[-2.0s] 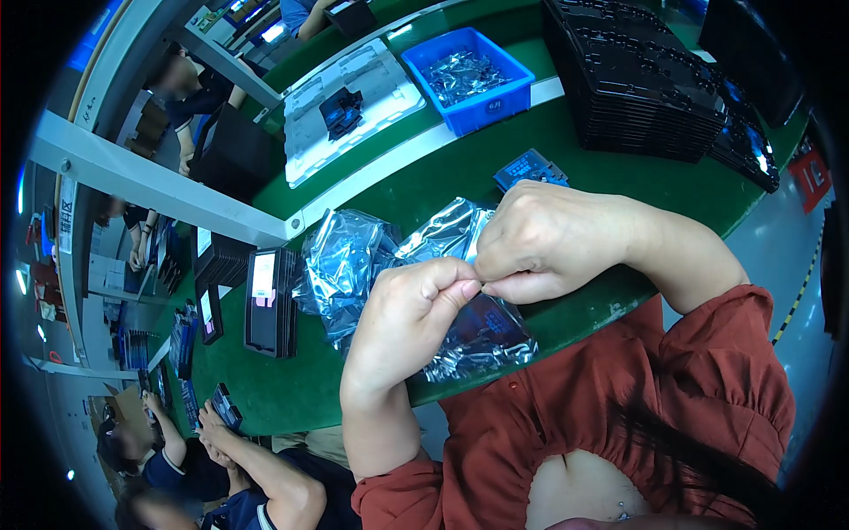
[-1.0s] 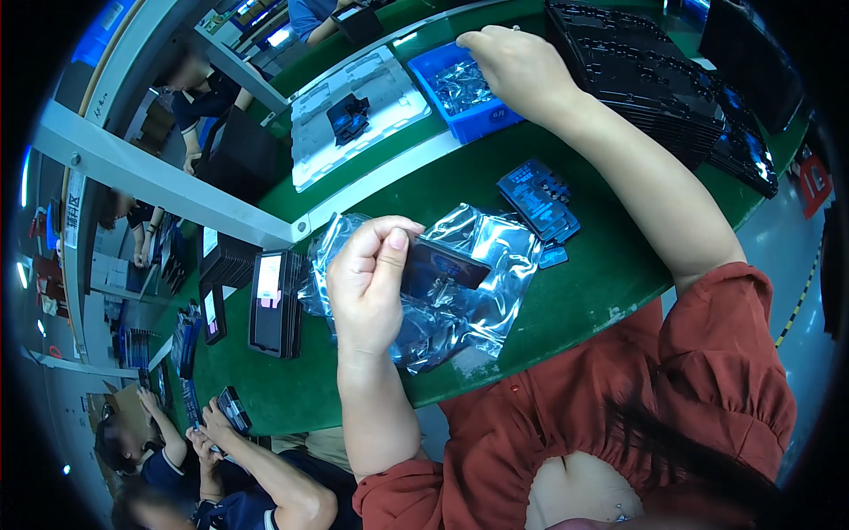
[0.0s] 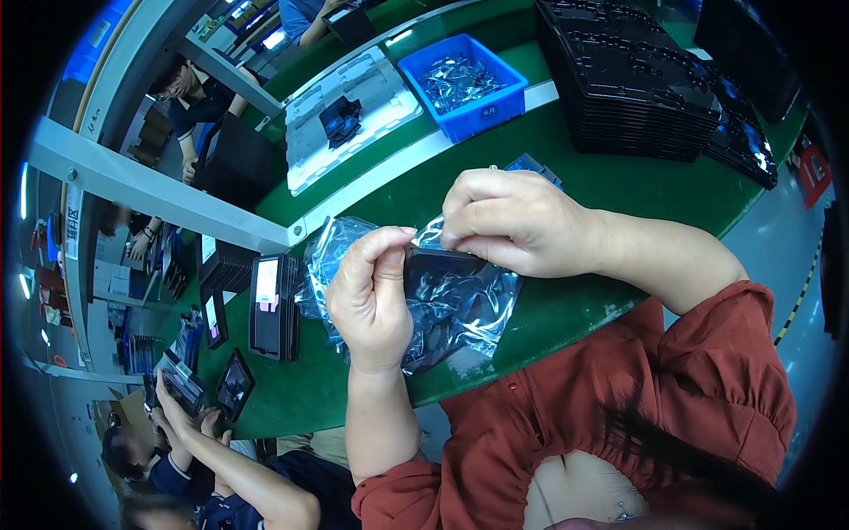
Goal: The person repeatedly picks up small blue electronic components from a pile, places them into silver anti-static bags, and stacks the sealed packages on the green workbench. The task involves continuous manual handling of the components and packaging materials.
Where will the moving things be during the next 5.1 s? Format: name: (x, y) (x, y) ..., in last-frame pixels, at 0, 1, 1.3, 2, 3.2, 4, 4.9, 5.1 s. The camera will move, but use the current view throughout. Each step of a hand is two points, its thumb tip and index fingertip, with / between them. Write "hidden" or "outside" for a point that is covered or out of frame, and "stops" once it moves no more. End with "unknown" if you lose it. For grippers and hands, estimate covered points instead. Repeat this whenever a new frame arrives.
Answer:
silver anti-static bag: (442, 276) (447, 238) (447, 237) (372, 241) (352, 251) (352, 251) hidden hidden
flat blue-black electronic component: (444, 265) (463, 222) (468, 224) (526, 195) hidden hidden (524, 173) (524, 173)
silver anti-static bag: (235, 383) (235, 383) (235, 383) (235, 383) (238, 367) (193, 322) (466, 232) (472, 263)
flat blue-black electronic component: hidden hidden hidden hidden hidden (190, 318) (455, 247) (459, 272)
left hand: (397, 247)/(401, 232) (436, 268)/(418, 223) (439, 275)/(416, 229) (363, 259)/(335, 222) (224, 379)/(212, 378) (166, 358)/(153, 355) (427, 231)/(425, 208) (442, 236)/(441, 229)
right hand: (464, 249)/(453, 239) (459, 190)/(465, 204) (460, 201)/(464, 214) (501, 152)/(497, 144) (498, 200)/(491, 185) (487, 229)/(474, 217) (473, 258)/(494, 252) (480, 275)/(494, 261)

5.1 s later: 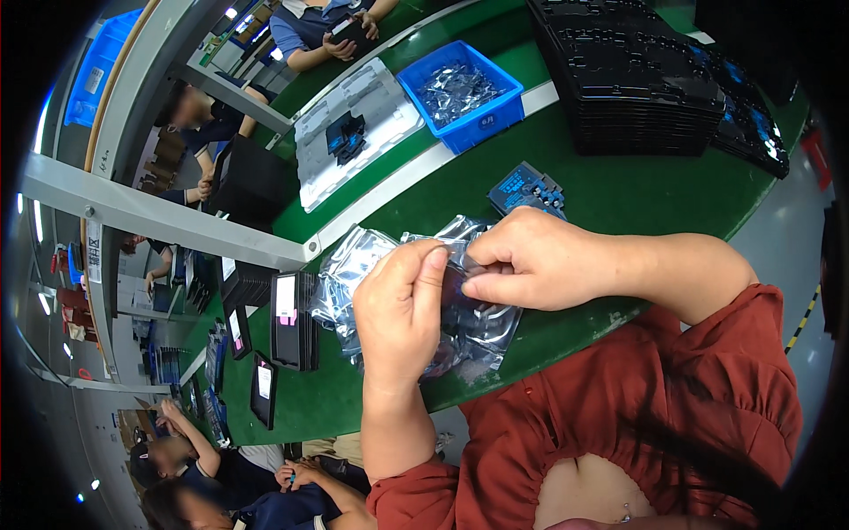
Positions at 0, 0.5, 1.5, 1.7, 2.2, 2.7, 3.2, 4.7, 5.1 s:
silver anti-static bag: (458, 289) (484, 337) (402, 307) (412, 302) (447, 301) (421, 286) (341, 290) hidden hidden
flat blue-black electronic component: (458, 289) (490, 330) (425, 292) (433, 286) (472, 278) (455, 242) (532, 198) (528, 191) (528, 191)
bunch of empty silver anti-static bags: (444, 311) (444, 311) (444, 311) (444, 311) (444, 311) (444, 311) (444, 311) (401, 352) (370, 384)
left hand: (440, 255)/(439, 248) (477, 287)/(477, 289) (385, 250)/(396, 249) (404, 258)/(408, 254) (435, 258)/(434, 252) (469, 256)/(429, 217) (341, 290)/(314, 255) (392, 353)/(368, 337) (340, 368)/(324, 353)
right hand: (478, 291)/(493, 276) (498, 293)/(513, 275) (474, 316)/(458, 297) (472, 276)/(449, 276) (463, 295)/(461, 272) (460, 245)/(468, 248) (514, 183)/(510, 165) (409, 343)/(356, 303) (393, 257)/(400, 248)

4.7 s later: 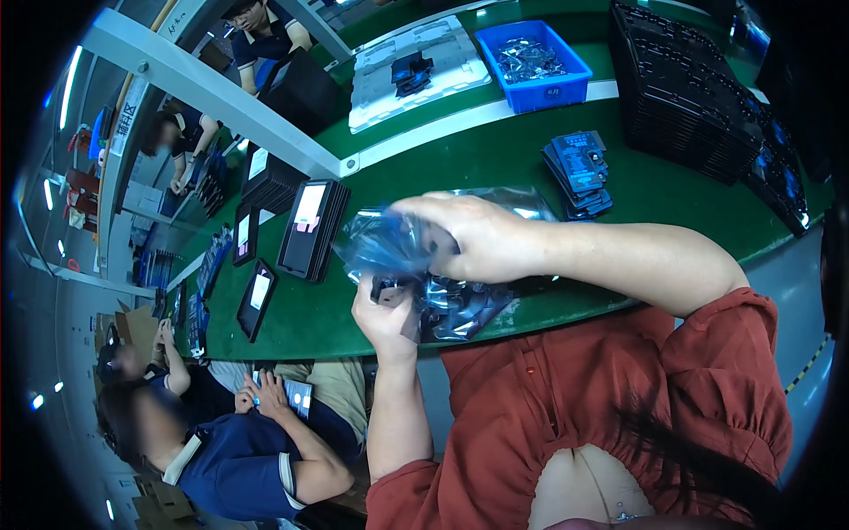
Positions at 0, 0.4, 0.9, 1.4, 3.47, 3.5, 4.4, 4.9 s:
bunch of empty silver anti-static bags: (431, 265) (391, 290) (395, 308) (423, 339) (425, 422) (425, 429) (355, 521) outside
left hand: (410, 278)/(391, 256) (353, 280)/(340, 262) (374, 311)/(377, 286) (435, 329)/(439, 304) (426, 411)/(406, 380) (438, 418)/(406, 382) (341, 522)/(328, 508) outside
right hand: (436, 264)/(396, 210) (445, 177)/(452, 172) (515, 270)/(506, 256) (450, 331)/(441, 313) (442, 403)/(408, 415) (439, 403)/(404, 416) (475, 500)/(450, 477) (492, 446)/(477, 436)

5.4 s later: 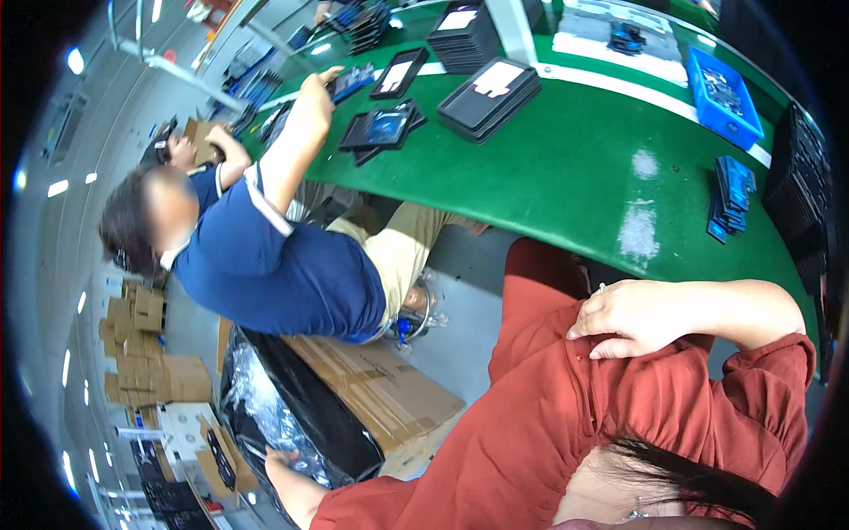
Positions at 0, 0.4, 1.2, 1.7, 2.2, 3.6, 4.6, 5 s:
blue component in anti-static bag: (385, 126) (385, 126) (376, 89) (648, 148) (627, 219) (631, 234) stops
small black tray with white label: (375, 130) (375, 130) (375, 130) (375, 130) (396, 133) (386, 131) (368, 131) (368, 135)
left hand: (281, 438)/(267, 441) (307, 318)/(311, 306) (348, 81)/(347, 82) (615, 131)/(609, 106) (389, 152)/(373, 149) (379, 159)/(386, 110) (371, 157)/(373, 115) (378, 157)/(372, 125)
right hand: (597, 360)/(576, 336) (611, 350)/(590, 335) (603, 315)/(588, 304) (675, 162)/(665, 151) (643, 211)/(637, 208) (651, 223)/(643, 218) stops

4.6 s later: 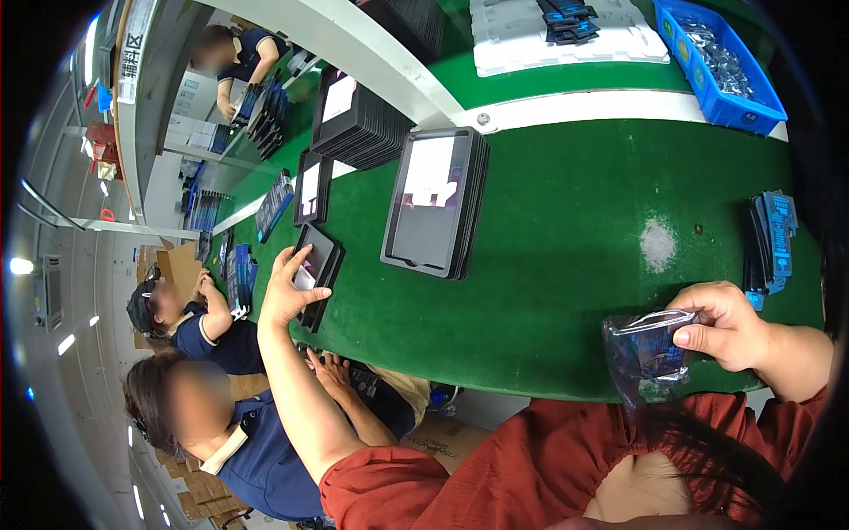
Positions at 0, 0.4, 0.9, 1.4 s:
left hand: (327, 297)/(307, 247) (334, 295)/(312, 258) (335, 293)/(314, 255) (337, 267)/(307, 245)

